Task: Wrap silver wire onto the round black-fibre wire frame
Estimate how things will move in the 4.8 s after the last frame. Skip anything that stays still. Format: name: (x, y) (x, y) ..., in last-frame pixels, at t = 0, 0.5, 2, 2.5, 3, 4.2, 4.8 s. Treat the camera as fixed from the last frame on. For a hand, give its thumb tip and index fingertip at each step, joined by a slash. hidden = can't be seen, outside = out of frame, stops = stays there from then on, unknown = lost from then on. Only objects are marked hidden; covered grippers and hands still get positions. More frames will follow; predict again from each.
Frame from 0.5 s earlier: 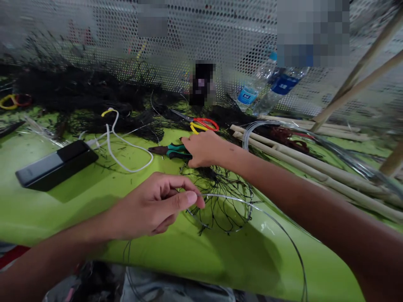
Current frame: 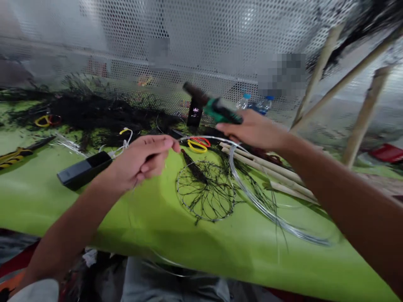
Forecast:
green-handled pliers: (213, 107) hidden (273, 228) (383, 273) outside (224, 197) (222, 210)
long curved silver wire: (195, 138) (239, 32) (205, 242) outside outside (204, 174) (212, 189)
left hand: (172, 143)/(177, 153) (147, 99)/(151, 99) (179, 258)/(180, 227) outside outside/(239, 298) (194, 174)/(196, 172) (190, 181)/(194, 179)
right hand: (216, 126)/(222, 134) outside (262, 226)/(250, 227) (365, 289)/(333, 264) (393, 285)/(365, 273) (222, 210)/(217, 205) (224, 225)/(213, 195)

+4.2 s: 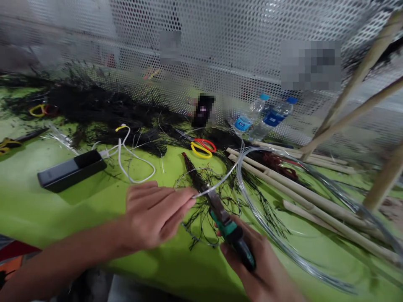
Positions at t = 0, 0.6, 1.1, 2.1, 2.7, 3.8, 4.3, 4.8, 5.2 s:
green-handled pliers: (228, 226) (224, 242) (223, 240) (224, 229) (221, 227) hidden hidden outside (224, 213)
long curved silver wire: (205, 192) (213, 213) (213, 215) (233, 228) (224, 230) (251, 246) (190, 178) (129, 169) (122, 152)
left hand: (190, 197)/(194, 194) (185, 205)/(191, 204) (184, 210)/(192, 206) (194, 239)/(194, 248) (195, 240)/(198, 233) (232, 245)/(233, 241) (238, 261)/(228, 260) (185, 235)/(174, 240) (175, 223)/(174, 220)
right hand: (223, 239)/(218, 231) (224, 255)/(214, 217) (222, 251)/(215, 217) (228, 236)/(222, 201) (222, 233)/(216, 201) unknown

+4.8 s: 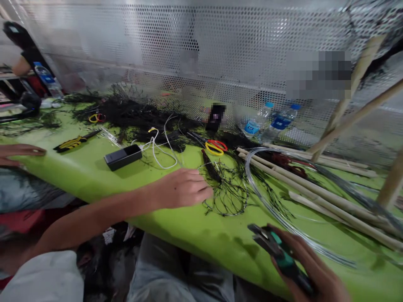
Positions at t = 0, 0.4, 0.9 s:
green-handled pliers: (277, 252) (234, 193) (226, 205)
long curved silver wire: (171, 149) (164, 141) (202, 198)
left hand: (206, 190)/(198, 194) (198, 188)/(196, 188) (194, 200)/(194, 200)
right hand: (276, 261)/(269, 229) (253, 201)/(239, 177) (248, 211)/(232, 182)

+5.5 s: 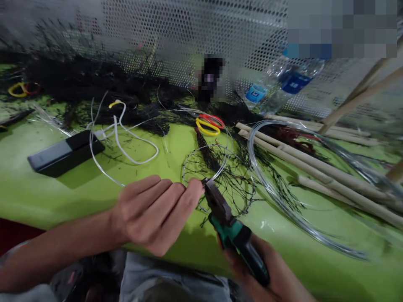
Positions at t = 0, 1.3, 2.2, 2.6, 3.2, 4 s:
green-handled pliers: (232, 228) (238, 214) (229, 209) (223, 202) (185, 219) (146, 170)
long curved silver wire: (213, 179) (224, 172) (225, 167) (223, 171) hidden hidden
right hand: (228, 245)/(221, 242) (237, 241)/(227, 217) (217, 220)/(212, 218) (209, 211)/(205, 197) (201, 236)/(195, 213) (198, 213)/(195, 155)

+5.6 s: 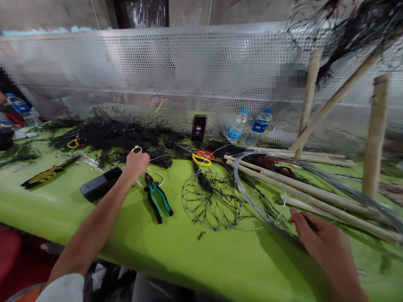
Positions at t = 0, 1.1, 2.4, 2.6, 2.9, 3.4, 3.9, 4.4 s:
long curved silver wire: (173, 159) (228, 182) (231, 223) (227, 226) (223, 219) (228, 226) (231, 231) (227, 227)
short thin straight silver wire: hidden (242, 173) (250, 183) (251, 185) (252, 175) (232, 200) (227, 212) (223, 213)
left hand: (153, 160)/(150, 155) (218, 178)/(220, 178) (218, 214)/(216, 215) (221, 218)/(215, 218) (211, 208)/(209, 208) (217, 215)/(221, 222) (220, 224)/(225, 230) (220, 224)/(221, 223)

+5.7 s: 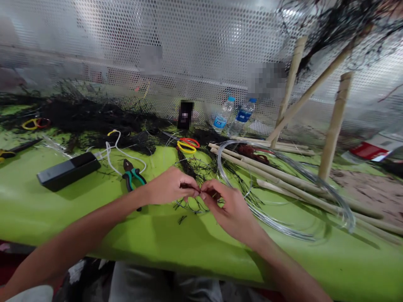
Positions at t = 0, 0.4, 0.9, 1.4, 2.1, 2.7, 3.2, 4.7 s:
long curved silver wire: (200, 194) (200, 189) (201, 190) (199, 193) (200, 191) (200, 183) (213, 167) (199, 135)
short thin straight silver wire: (200, 191) (199, 186) (203, 186) (206, 171) (199, 190) (191, 220) (210, 181) (204, 104)
left hand: (197, 193)/(198, 197) (198, 191)/(195, 195) (200, 187)/(199, 188) (199, 191)/(199, 194) (200, 190)/(197, 194) (198, 184)/(196, 185) (211, 157)/(213, 159) (203, 116)/(204, 120)
right hand: (203, 192)/(200, 196) (206, 190)/(199, 187) (204, 191)/(202, 193) (198, 194)/(195, 196) (205, 190)/(200, 193) (204, 186)/(198, 188) (210, 169)/(213, 173) (202, 134)/(204, 146)

